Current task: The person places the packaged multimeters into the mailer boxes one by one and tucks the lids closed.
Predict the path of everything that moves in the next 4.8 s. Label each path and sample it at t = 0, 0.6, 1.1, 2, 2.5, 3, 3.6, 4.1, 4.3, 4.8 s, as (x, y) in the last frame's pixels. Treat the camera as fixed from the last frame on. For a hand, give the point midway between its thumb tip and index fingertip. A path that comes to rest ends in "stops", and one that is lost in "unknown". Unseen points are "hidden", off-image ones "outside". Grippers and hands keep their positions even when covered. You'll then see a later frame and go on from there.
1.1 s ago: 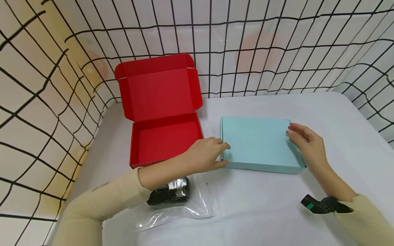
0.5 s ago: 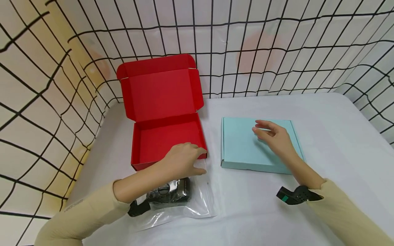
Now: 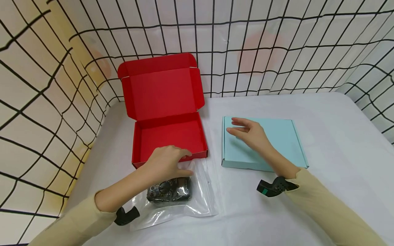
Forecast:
red cardboard mailer box: (166, 119) (166, 119) (166, 119) (165, 119) (166, 120) (166, 120) (165, 115) (165, 111) stops
black multimeter in clear plastic bag: (171, 192) (171, 192) (171, 192) (174, 190) (173, 190) (174, 191) (164, 162) (164, 141) (164, 134) (170, 135)
left hand: (194, 166) (187, 170) (185, 179) (178, 190) (178, 189) (179, 189) (167, 161) (166, 139) (167, 133) (172, 133)
right hand: (232, 124) (217, 126) (207, 131) (205, 134) stops

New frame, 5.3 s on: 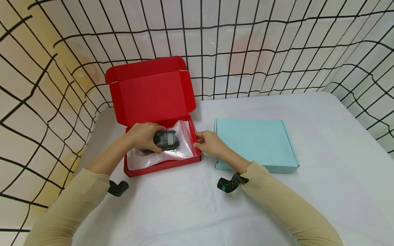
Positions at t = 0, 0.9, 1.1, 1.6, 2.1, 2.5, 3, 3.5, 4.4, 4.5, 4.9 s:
red cardboard mailer box: (156, 115) (156, 118) (156, 118) (156, 119) (156, 119) (155, 119) (154, 119) (155, 125) (160, 148) (160, 149) (162, 151)
left hand: (167, 141) (165, 142) (162, 133) (133, 113) (121, 110) (120, 110) (119, 114) (114, 125) (126, 142) (126, 144) (128, 153)
right hand: (196, 139) (196, 138) (196, 138) (196, 122) (197, 96) (194, 98) (194, 101) (197, 110) (194, 131) (194, 134) (195, 141)

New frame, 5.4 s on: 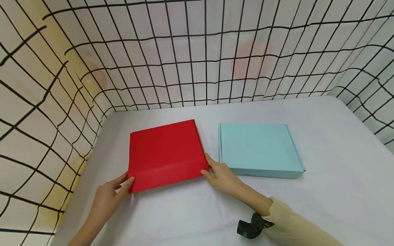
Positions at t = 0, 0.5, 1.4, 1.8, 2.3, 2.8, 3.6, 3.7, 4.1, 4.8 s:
left hand: (136, 174) (135, 177) (135, 181) (136, 183) (135, 181) (133, 166) (138, 164) stops
right hand: (206, 163) (204, 166) (207, 173) (208, 173) (208, 175) (198, 160) stops

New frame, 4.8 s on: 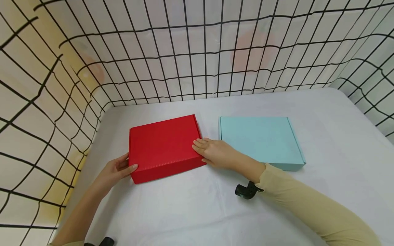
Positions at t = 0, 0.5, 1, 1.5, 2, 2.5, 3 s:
right hand: (201, 154) (201, 153) (200, 153) (199, 153) (195, 134) (195, 134) unknown

